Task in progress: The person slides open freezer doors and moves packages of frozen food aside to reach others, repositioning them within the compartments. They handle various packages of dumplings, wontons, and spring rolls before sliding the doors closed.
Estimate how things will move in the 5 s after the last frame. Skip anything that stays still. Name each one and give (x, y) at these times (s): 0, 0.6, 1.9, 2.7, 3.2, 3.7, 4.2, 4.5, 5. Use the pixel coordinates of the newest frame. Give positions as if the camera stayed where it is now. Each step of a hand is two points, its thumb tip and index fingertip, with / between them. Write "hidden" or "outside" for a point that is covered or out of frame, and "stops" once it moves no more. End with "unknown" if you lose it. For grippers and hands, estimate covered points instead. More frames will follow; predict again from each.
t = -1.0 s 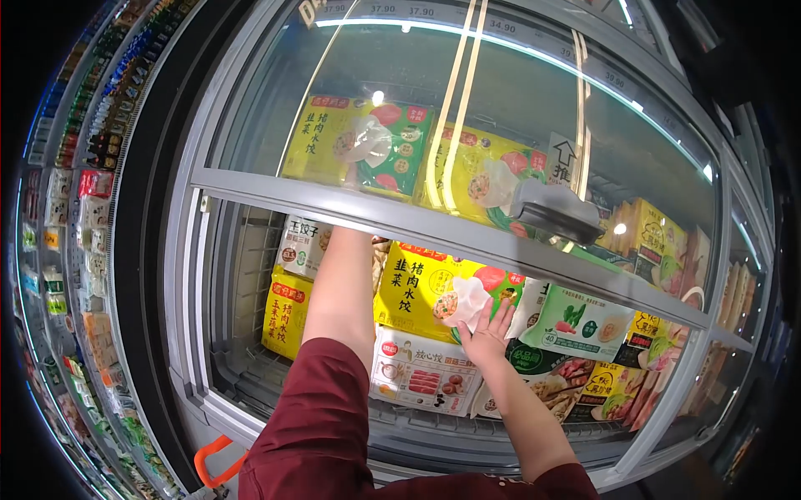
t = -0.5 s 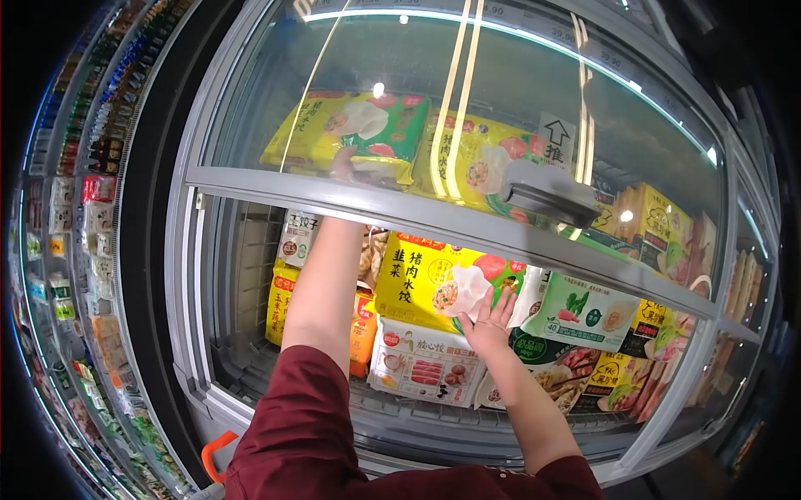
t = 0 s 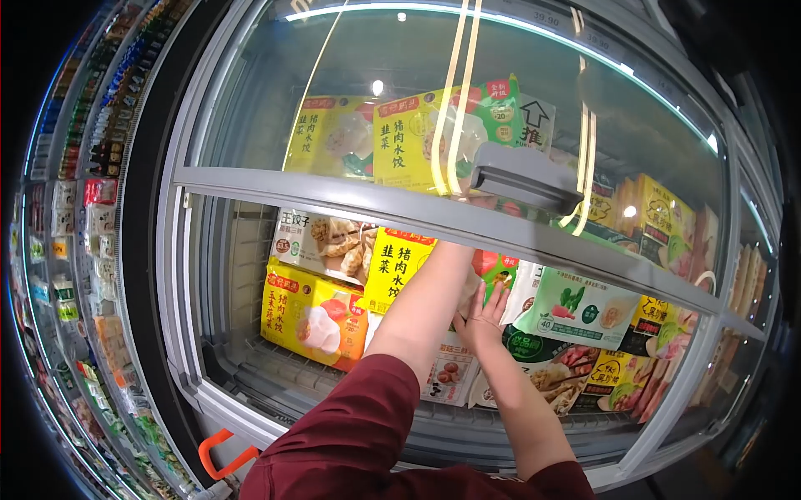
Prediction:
yellow pork and chive dumpling bag: (446, 140) (440, 146) (465, 158) stops
yellow pork and chive dumpling bag: (436, 278) (438, 284) (428, 286) (444, 277) (448, 264) (451, 261) (442, 266) stops
left hand: (468, 172)/(483, 169) (395, 156)/(382, 157) (412, 152)/(405, 140) (438, 249)/(437, 200) (408, 262)/(381, 219) (413, 260)/(387, 222) (293, 452)/(284, 434) (293, 448)/(288, 437) (476, 423)/(474, 413)
right hand: (451, 316)/(483, 284) (451, 315)/(482, 284) (449, 318)/(480, 284) (453, 315)/(480, 283) (455, 308)/(487, 277) (438, 323)/(454, 298) (652, 243)/(667, 174) (632, 268)/(644, 217) (655, 284)/(675, 244)

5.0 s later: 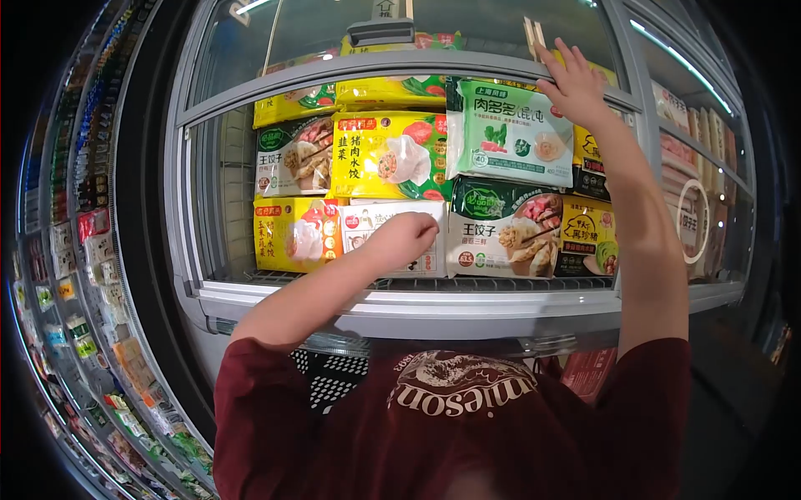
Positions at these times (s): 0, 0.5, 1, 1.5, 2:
dark green and white Bibigo dumpling bag: (504, 230) (506, 229) (514, 231) (498, 227) (436, 212)
left hand: (431, 239)/(429, 236) (471, 221)/(448, 210) (488, 237)/(478, 239) (454, 196)/(450, 203) (291, 170)/(298, 172)
right hand: (543, 83)/(537, 45) (538, 220)/(548, 222) (561, 222)/(564, 231) (561, 231)/(568, 230) (439, 257)/(440, 244)

